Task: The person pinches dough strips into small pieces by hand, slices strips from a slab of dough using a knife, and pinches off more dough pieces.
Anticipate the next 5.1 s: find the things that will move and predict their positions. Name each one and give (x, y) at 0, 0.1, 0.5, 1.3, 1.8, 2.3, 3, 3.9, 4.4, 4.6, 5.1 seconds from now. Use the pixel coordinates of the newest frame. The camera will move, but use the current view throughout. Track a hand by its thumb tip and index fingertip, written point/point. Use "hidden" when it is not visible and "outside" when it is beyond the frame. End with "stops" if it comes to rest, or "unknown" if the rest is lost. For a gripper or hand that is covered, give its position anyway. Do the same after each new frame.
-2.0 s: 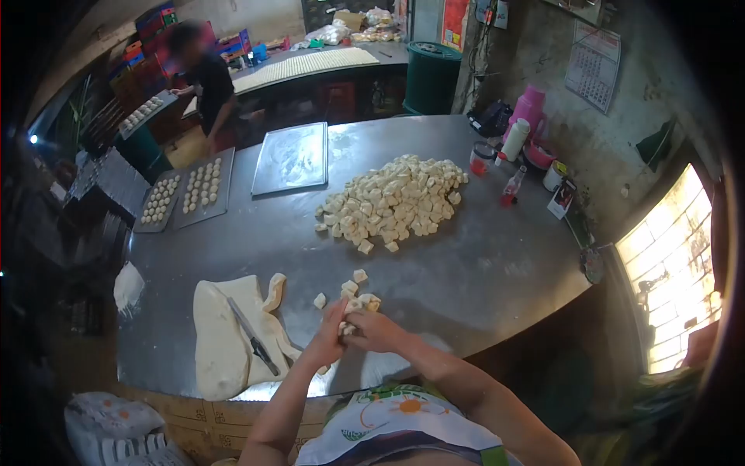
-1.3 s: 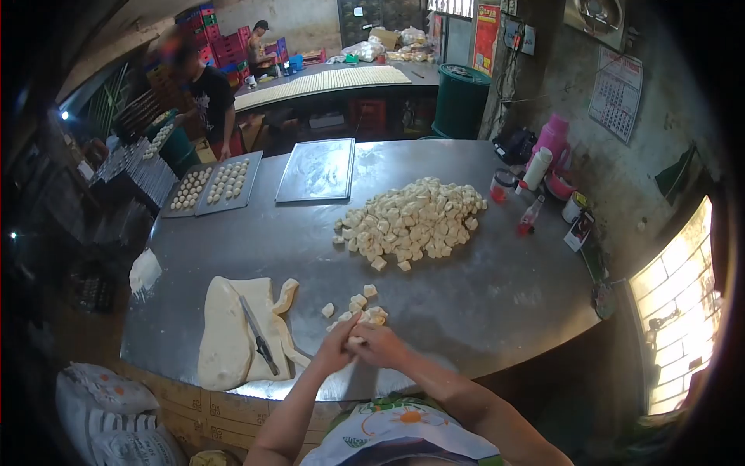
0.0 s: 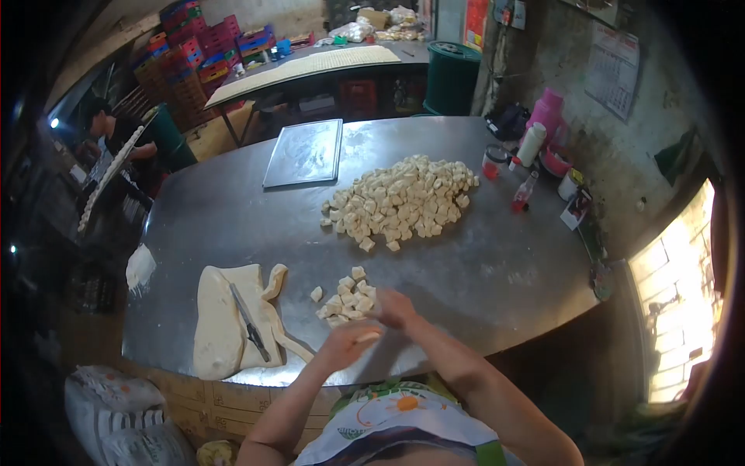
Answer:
short dough strip: (367, 337) (347, 319) (361, 316) hidden hidden hidden hidden hidden hidden hidden hidden
long dough strip: (274, 309) (274, 309) (274, 309) (274, 309) (281, 314) (351, 336) (368, 323) (372, 303) (353, 332) (370, 319) (366, 339)
handful of dough pieces: (348, 298) (348, 298) (348, 298) (321, 228) hidden hidden hidden hidden hidden hidden hidden
left hand: (367, 346)/(381, 331) (348, 320)/(353, 303) (359, 336)/(362, 327) (309, 258)/(300, 240) (282, 329)/(287, 315) (291, 343)/(276, 323) (340, 352)/(344, 322) (365, 323)/(361, 311) (356, 321)/(357, 310) (361, 336)/(363, 328) (362, 343)/(365, 337)
right hand: (366, 316)/(371, 301) (362, 316)/(366, 299) (353, 316)/(359, 304) (336, 241)/(334, 217) (276, 265)/(285, 264) (335, 318)/(356, 300) (371, 325)/(377, 325) (349, 319)/(353, 308) (344, 332)/(343, 324) (358, 311)/(366, 309) (360, 313)/(370, 304)

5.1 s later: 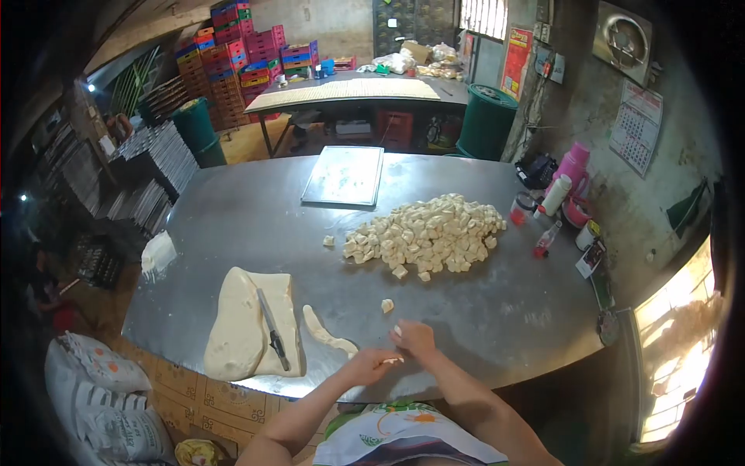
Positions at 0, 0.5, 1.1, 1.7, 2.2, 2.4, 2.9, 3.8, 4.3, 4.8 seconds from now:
long dough strip: (392, 360) (391, 338) (376, 338) (383, 334) (382, 338) (384, 344) (370, 333) (372, 344) (360, 342) (389, 339)
left hand: (394, 361)/(397, 356) (389, 345)/(393, 335) (379, 346)/(385, 327) (382, 343)/(386, 333) (378, 331)/(385, 317) (379, 353)/(389, 340) (369, 341)/(374, 325) (377, 351)/(380, 342) (363, 331)/(361, 310) (377, 345)/(380, 338)
right hand: (390, 334)/(401, 327) (383, 338)/(390, 322) (374, 345)/(375, 329) (372, 341)/(379, 332) (375, 349)/(377, 332) (381, 335)/(389, 327) (366, 337)/(372, 331) (375, 333)/(386, 328) (363, 343)/(364, 331) (383, 336)/(387, 325)

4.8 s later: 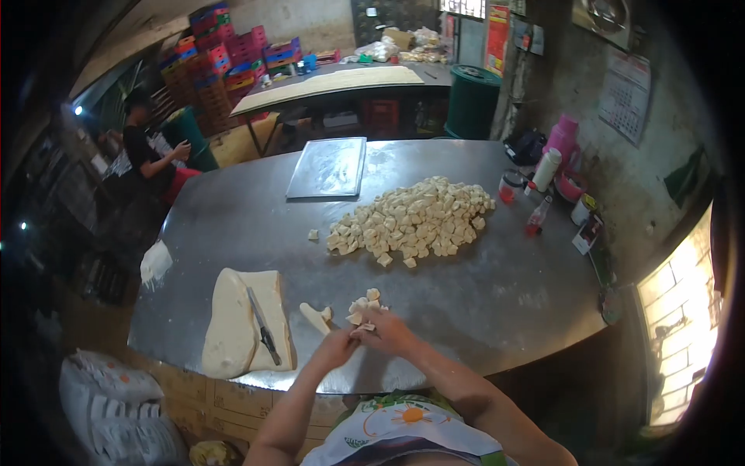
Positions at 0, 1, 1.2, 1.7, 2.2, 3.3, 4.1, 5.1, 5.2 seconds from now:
curved dough strip: (315, 318) (328, 335) (361, 342) (363, 333) (344, 324) (347, 330) (348, 321) (369, 327) (374, 335)
left hand: (357, 336)/(360, 328) (358, 339)/(365, 328) (362, 345)/(371, 335) (357, 344)/(367, 333) (353, 331)/(357, 317) (351, 324)/(352, 310) (359, 329)/(361, 317) (369, 332)/(373, 319) (372, 333)/(376, 317)
right hand: (359, 326)/(363, 314) (357, 324)/(362, 317) (376, 321)/(382, 315) (365, 327)/(372, 319) (341, 337)/(348, 323) (349, 344)/(352, 331) (344, 329)/(349, 316) (377, 331)/(383, 316) (371, 341)/(371, 323)

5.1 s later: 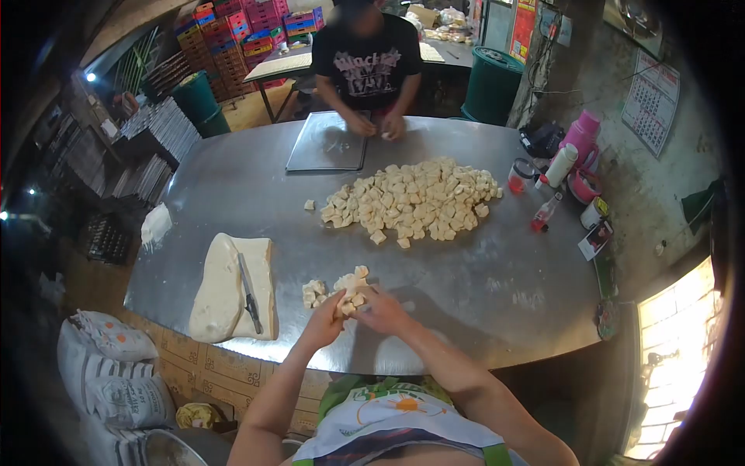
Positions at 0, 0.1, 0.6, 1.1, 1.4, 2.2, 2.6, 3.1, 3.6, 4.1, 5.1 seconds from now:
black-handled knife: (249, 294) (249, 294) (249, 294) (249, 294) (249, 294) (256, 288) (263, 286) (252, 261) (244, 355) (255, 261) (260, 258)
large dough slab: (232, 288) (232, 288) (232, 288) (232, 288) (232, 288) (236, 287) (217, 291) (212, 285) (206, 286) stops
handful of dough pieces: (340, 289) (340, 289) (331, 287) (337, 238) hidden hidden hidden hidden hidden hidden hidden
left hand: (347, 311)/(352, 298) (350, 313)/(355, 297) (328, 315)/(329, 309) (326, 257)/(325, 232) (308, 277)/(308, 252) (237, 315)/(240, 303) (146, 289)/(143, 279) (168, 286)/(165, 280) (167, 321)/(163, 315) (173, 320)/(170, 313) (172, 319)/(170, 312)
right hand: (357, 311)/(365, 296) (347, 321)/(350, 302) (352, 309)/(360, 282) (343, 255)/(344, 229) (358, 271)/(360, 255) (246, 313)/(251, 301) (238, 302)/(246, 300) (232, 275)/(237, 254) (224, 369)/(231, 349) (238, 276)/(243, 255) (247, 271)/(251, 252)

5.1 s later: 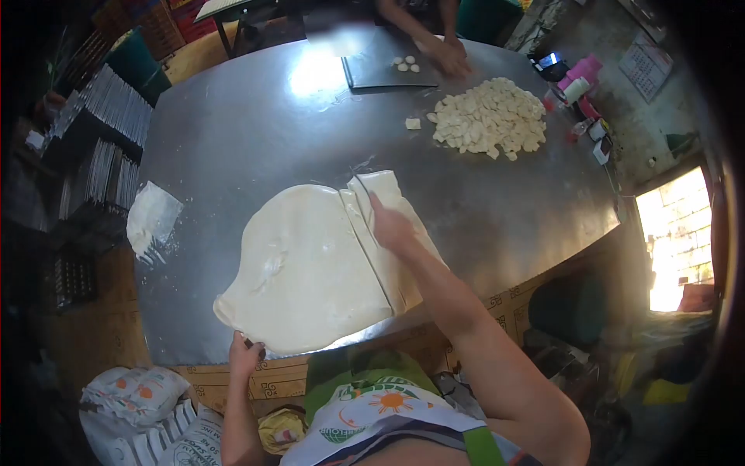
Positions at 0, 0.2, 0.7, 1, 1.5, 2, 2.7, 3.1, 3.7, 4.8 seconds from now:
black-handled knife: (372, 200) (372, 205) (446, 292) (367, 176) (456, 333) (374, 172) (451, 307) (434, 306) (313, 269) (313, 269)
thick long dough strip: hidden hidden hidden hidden hidden hidden (440, 256) (440, 256) hidden (515, 282)
left hand: (261, 345)/(249, 335) (260, 343)/(250, 335) (260, 343)/(250, 335) (259, 346)/(249, 337) (260, 341)/(250, 334) (259, 344)/(248, 337) (257, 340)/(245, 329) (321, 355)/(304, 340) (365, 334)/(365, 305) (403, 314)/(400, 306)
right hand: (382, 220)/(377, 193) (383, 224)/(376, 197) (454, 323)/(453, 292) (382, 201)/(374, 176) (473, 364)/(467, 337) (388, 200)/(380, 173) (467, 339)/(459, 310) (445, 345)/(449, 315) (340, 191)/(351, 186) (615, 246)/(617, 235)

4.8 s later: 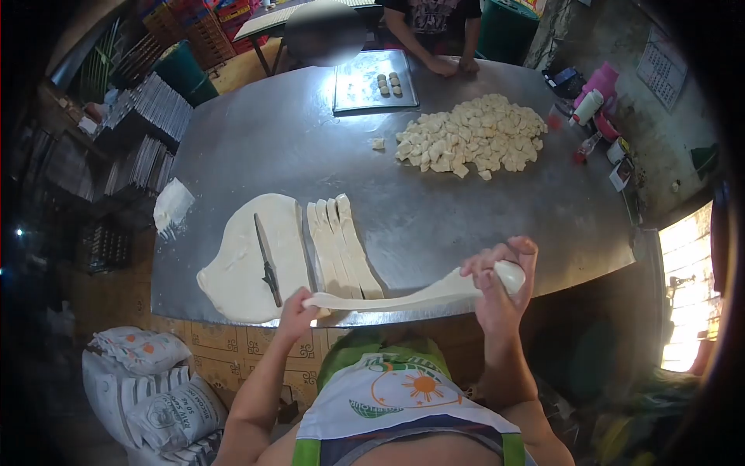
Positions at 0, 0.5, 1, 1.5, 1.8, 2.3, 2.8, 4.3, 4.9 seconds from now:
thick long dough strip: (413, 299) (401, 270) (422, 253) (436, 247) (425, 256) (421, 252) (405, 252) (402, 242) (409, 241)
left hand: (314, 307)/(312, 300) (348, 271)/(364, 250) (429, 267)/(439, 244) (440, 253)/(441, 239) (427, 266)/(431, 260) (427, 246)/(438, 232) (416, 263)/(422, 251) (407, 250)/(414, 242) (413, 249)/(420, 229)
right hand: (491, 267)/(508, 255) (418, 271)/(423, 265) (413, 246)/(420, 238) (451, 251)/(457, 235) (425, 259)/(436, 248) (417, 262)/(420, 248) (427, 245)/(433, 232) (406, 255)/(412, 241) (406, 246)/(410, 234)

